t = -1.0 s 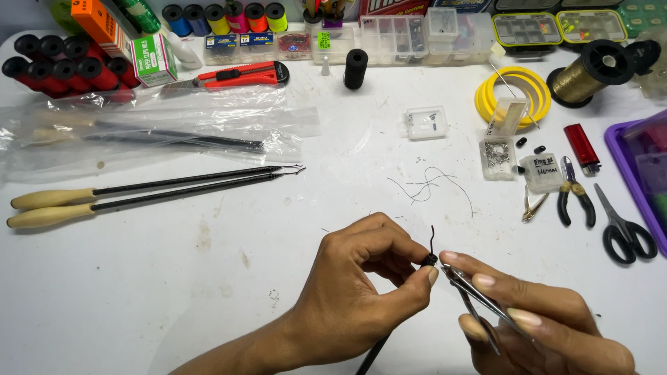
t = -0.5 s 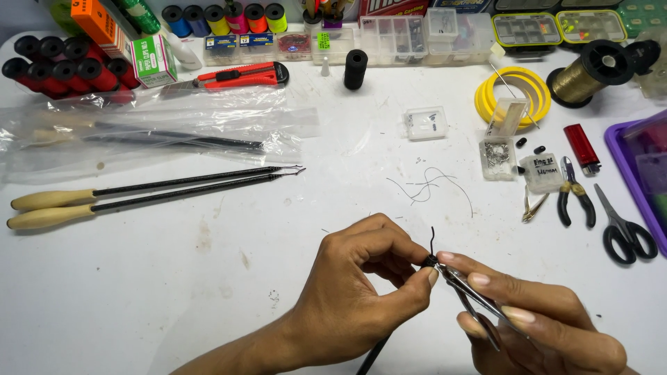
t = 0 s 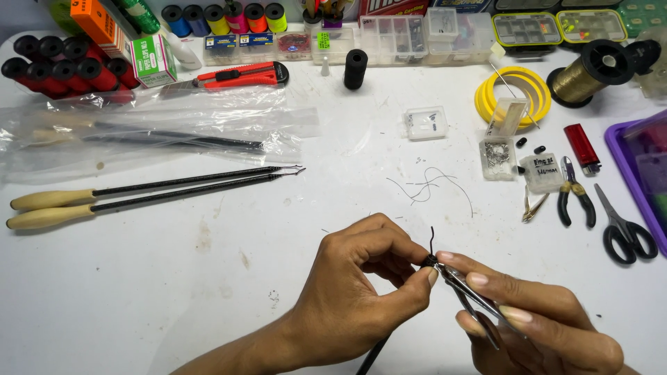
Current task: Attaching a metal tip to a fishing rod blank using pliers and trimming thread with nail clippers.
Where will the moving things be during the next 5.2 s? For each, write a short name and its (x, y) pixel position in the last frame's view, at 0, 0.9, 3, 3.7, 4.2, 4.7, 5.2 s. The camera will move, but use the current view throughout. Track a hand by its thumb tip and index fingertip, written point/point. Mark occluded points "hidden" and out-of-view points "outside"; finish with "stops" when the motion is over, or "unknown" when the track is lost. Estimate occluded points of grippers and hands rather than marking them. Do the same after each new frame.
black fishing rod with wooden handle: (375, 351) (380, 335) (636, 163) (379, 198) (371, 224) (381, 218) (382, 221)
silver nail clippers: (475, 298) (448, 235) (452, 326) stops
left hand: (434, 275)/(430, 268) (425, 256)/(425, 257) (523, 156)/(477, 144) (402, 254)/(418, 260) (396, 261)/(404, 275) (403, 251)/(413, 261) (401, 255)/(412, 266)
right hand: (471, 344)/(513, 327) (436, 249)/(441, 225) (406, 145)/(392, 126) (351, 164)/(347, 145) (409, 216)/(417, 196) (428, 221)/(430, 210) (428, 224)/(430, 214)

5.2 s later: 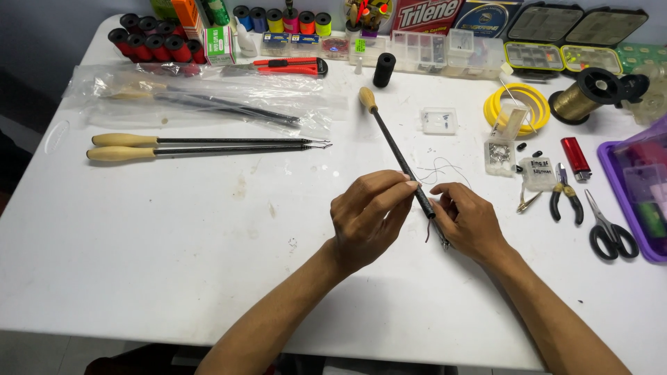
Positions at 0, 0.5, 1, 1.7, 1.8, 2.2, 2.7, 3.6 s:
black fishing rod with wooden handle: (398, 154) (395, 156) (398, 152) (402, 143) (403, 142) (407, 133) (481, 103) (341, 316)
silver nail clippers: (442, 239) (442, 239) (442, 239) (442, 239) (442, 239) (442, 239) (452, 240) (467, 172)
left hand: (409, 188)/(418, 185) (409, 193)/(416, 193) (411, 186)/(418, 185) (415, 171)/(423, 169) (415, 171)/(423, 169) (425, 157)/(432, 155) (489, 101)/(503, 73) (406, 232)/(404, 228)
right hand: (433, 201)/(435, 193) (429, 200)/(434, 194) (430, 200)/(434, 194) (433, 200)/(436, 193) (432, 202)/(436, 195) (423, 221)/(443, 206) (436, 217)/(456, 230) (488, 220)/(503, 205)

